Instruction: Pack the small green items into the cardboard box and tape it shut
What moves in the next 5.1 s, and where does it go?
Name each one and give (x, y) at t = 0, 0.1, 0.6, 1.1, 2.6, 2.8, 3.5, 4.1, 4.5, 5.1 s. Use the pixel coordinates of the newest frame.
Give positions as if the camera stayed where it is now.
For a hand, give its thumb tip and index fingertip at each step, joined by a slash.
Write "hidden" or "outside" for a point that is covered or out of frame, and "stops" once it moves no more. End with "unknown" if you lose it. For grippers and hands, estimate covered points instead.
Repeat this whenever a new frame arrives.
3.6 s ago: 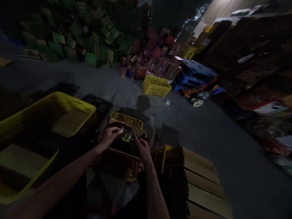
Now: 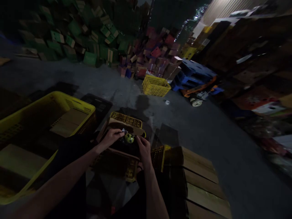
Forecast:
left hand: (125, 132)/(124, 136) (125, 132)/(124, 135) (126, 133)/(126, 129) (122, 127)/(124, 133) (115, 135)/(121, 133) (117, 136)/(122, 132) (125, 133)/(126, 129) (123, 129)/(123, 130) (124, 132)/(125, 131) (126, 134)/(126, 131)
right hand: (136, 136)/(134, 137) (136, 136)/(134, 137) (137, 136)/(135, 136) (132, 138)/(129, 136) (121, 144)/(123, 147) (125, 142)/(124, 144) (133, 138)/(132, 134) (137, 137)/(135, 138) stops

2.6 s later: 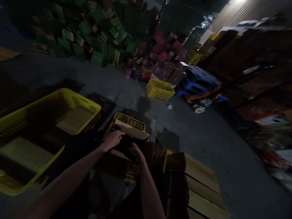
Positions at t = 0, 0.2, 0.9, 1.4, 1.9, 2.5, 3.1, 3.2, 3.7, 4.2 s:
left hand: (120, 137)/(126, 135) (122, 137)/(127, 134) (132, 136)/(132, 132) (129, 131)/(128, 132) (131, 134)/(130, 133) (132, 137)/(131, 134) (131, 134)/(130, 135) (131, 134)/(130, 134) (125, 126)/(131, 135) (131, 135)/(132, 133)
right hand: (126, 146)/(127, 149) (129, 144)/(128, 146) (139, 141)/(138, 137) (142, 140)/(140, 141) (143, 138)/(141, 139) (142, 139)/(140, 140) (141, 139)/(140, 138) (140, 140)/(138, 139) (142, 139)/(140, 138) (143, 139)/(140, 135)

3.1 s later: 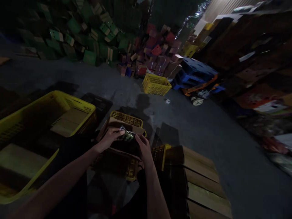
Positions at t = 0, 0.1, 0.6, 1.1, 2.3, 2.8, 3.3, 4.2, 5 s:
green spotted item in clear wrapper: (128, 136) (128, 136) (128, 135) (128, 135) (128, 133) (116, 137) hidden hidden hidden
left hand: (125, 131)/(125, 132) (125, 130)/(125, 131) (119, 124)/(127, 132) (125, 132)/(127, 130) (123, 129)/(124, 129) (114, 131)/(117, 132) (115, 135)/(120, 132) (119, 137)/(123, 134) (119, 138)/(123, 134)
right hand: (136, 135)/(135, 135) (135, 136)/(133, 135) (137, 135)/(135, 134) (138, 135)/(135, 131) (140, 134)/(138, 132) (134, 146)/(130, 145) (135, 148)/(132, 146) (134, 149)/(132, 147) (130, 150)/(128, 148)

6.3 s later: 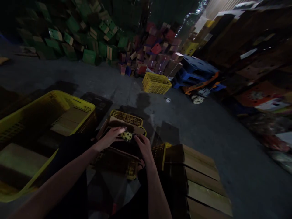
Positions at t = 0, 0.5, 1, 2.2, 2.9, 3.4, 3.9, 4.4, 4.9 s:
left hand: (124, 129)/(126, 128) (122, 126)/(123, 128) (123, 127)/(124, 128) (124, 130)/(123, 130) (124, 130)/(121, 130) (123, 128)/(122, 130) (124, 133)/(124, 127) (126, 137)/(127, 132) (124, 131)/(124, 126)

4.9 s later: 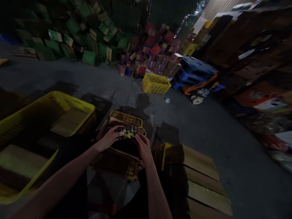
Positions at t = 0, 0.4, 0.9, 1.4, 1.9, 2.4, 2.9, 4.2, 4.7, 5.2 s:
green spotted item in clear wrapper: (130, 133) (129, 133) (129, 132) (131, 135) (130, 137) (127, 139) (127, 139) (130, 133) stops
left hand: (124, 132)/(124, 127) (124, 132)/(125, 128) (125, 133)/(124, 125) (126, 132)/(127, 132) (125, 132)/(126, 133) (125, 132)/(123, 130) (125, 132)/(125, 129) (126, 135)/(126, 128) stops
right hand: (136, 135)/(135, 134) (135, 137)/(135, 134) (134, 136)/(136, 129) (136, 136)/(136, 134) (135, 136)/(136, 135) (132, 137)/(131, 135) (130, 137)/(130, 136) (137, 135)/(136, 133) (138, 135)/(137, 135) (135, 135)/(133, 134)

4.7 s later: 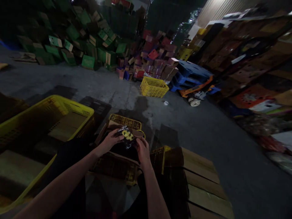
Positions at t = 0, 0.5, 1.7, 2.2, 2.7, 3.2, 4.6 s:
left hand: (124, 136)/(125, 131) (124, 135)/(126, 132) (126, 140)/(128, 135) (128, 144)/(130, 137) unknown
right hand: (137, 138)/(135, 138) (134, 138)/(132, 137) (132, 139)/(131, 135) (133, 139)/(133, 139) (138, 138)/(137, 137) (133, 146)/(130, 144) (135, 139)/(137, 133)

